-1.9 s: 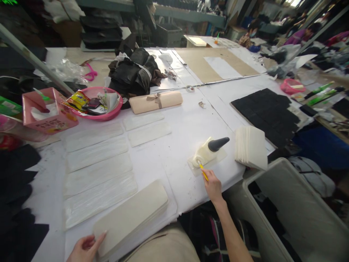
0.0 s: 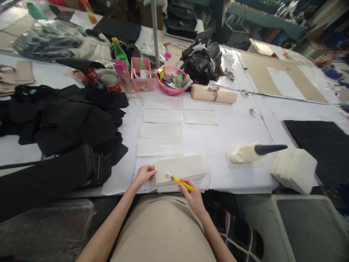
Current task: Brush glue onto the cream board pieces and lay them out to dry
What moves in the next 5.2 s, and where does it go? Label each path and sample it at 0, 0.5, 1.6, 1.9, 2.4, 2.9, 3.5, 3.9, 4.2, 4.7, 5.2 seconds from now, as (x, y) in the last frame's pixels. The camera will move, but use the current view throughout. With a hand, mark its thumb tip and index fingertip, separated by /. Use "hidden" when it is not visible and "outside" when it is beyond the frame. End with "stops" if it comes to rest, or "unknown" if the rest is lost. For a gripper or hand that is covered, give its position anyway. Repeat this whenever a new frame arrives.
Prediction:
yellow-handled glue brush: (180, 182) (176, 184) (206, 176) (171, 173) (168, 171) (169, 171) (190, 175) (170, 176) (204, 173) (200, 167) (202, 167)
right hand: (181, 184)/(180, 181) (178, 186)/(177, 183) (202, 179)/(203, 176) (172, 176)/(171, 172) (171, 174)/(171, 171) (170, 173)/(170, 171) (192, 178)/(192, 176) (173, 179)/(172, 177) (203, 175)/(204, 173) (200, 169)/(199, 167) (203, 170)/(203, 168)

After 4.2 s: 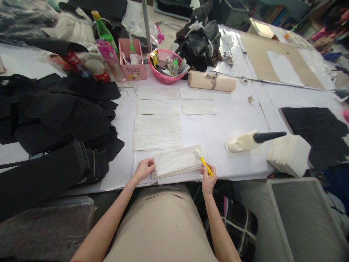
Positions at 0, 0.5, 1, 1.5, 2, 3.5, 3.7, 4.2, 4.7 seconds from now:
yellow-handled glue brush: (204, 163) (200, 158) (203, 158) (208, 158) (188, 175) (211, 175) (202, 168) (196, 163) (198, 160)
right hand: (204, 165)/(204, 163) (201, 160)/(200, 158) (204, 161)/(203, 159) (208, 161)/(207, 160) (186, 180)/(185, 180) (209, 178)/(207, 175) (203, 173)/(201, 169) (199, 168)/(197, 164) (198, 164)/(197, 160)

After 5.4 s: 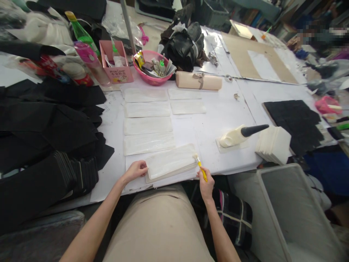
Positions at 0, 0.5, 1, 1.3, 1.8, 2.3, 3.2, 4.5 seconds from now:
yellow-handled glue brush: (201, 168) (205, 173) (217, 172) (223, 174) (223, 173) (223, 168) (225, 166) (236, 154)
cream board piece: (172, 162) (172, 162) (189, 154) (205, 135) (210, 119) (196, 122) (192, 121) (192, 121)
left hand: (149, 169)/(146, 170) (149, 170)/(145, 171) (176, 154)/(171, 156) (203, 132)/(196, 131) (204, 115)/(198, 116) (183, 121)/(181, 122) (177, 123)/(176, 124) (150, 171)/(144, 175)
right hand: (199, 171)/(198, 168) (204, 176)/(203, 172) (216, 175)/(215, 171) (224, 178)/(221, 174) (223, 176)/(220, 172) (223, 170)/(220, 168) (226, 168)/(225, 165) (236, 156)/(233, 152)

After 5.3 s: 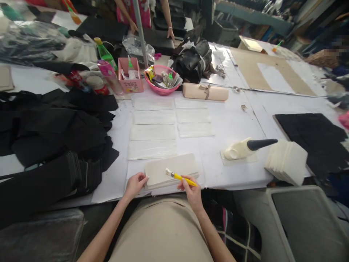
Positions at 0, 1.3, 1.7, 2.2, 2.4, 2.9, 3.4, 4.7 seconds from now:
yellow-handled glue brush: (181, 178) (188, 167) (165, 177) (161, 181) (180, 180) (161, 186) (197, 178) (185, 167)
right hand: (184, 179)/(182, 176) (189, 168)/(190, 166) (168, 177)/(167, 175) (163, 179)/(163, 180) (183, 180)/(183, 179) (164, 188)/(162, 185) (198, 181)/(197, 178) (189, 168)/(188, 166)

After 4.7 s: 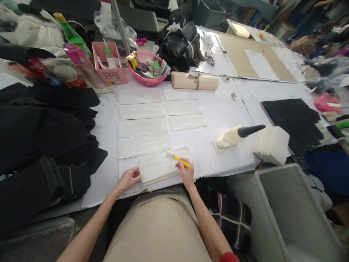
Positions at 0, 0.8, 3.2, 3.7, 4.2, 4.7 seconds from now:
yellow-handled glue brush: (179, 160) (174, 165) hidden hidden (232, 182) (234, 179)
cream board piece: (165, 164) (165, 164) (165, 164) (165, 164) (188, 150) (222, 127)
right hand: (184, 160)/(182, 159) (176, 168)/(175, 165) unknown

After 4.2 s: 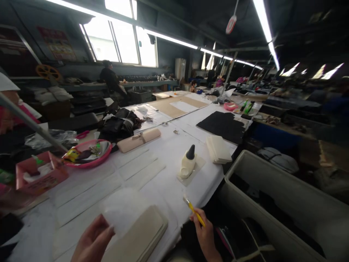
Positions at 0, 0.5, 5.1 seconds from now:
yellow-handled glue brush: (195, 212) (199, 206) hidden
cream board piece: (150, 199) (149, 173) (150, 193)
right hand: (195, 218)/(192, 213) (199, 209)/(198, 206) unknown

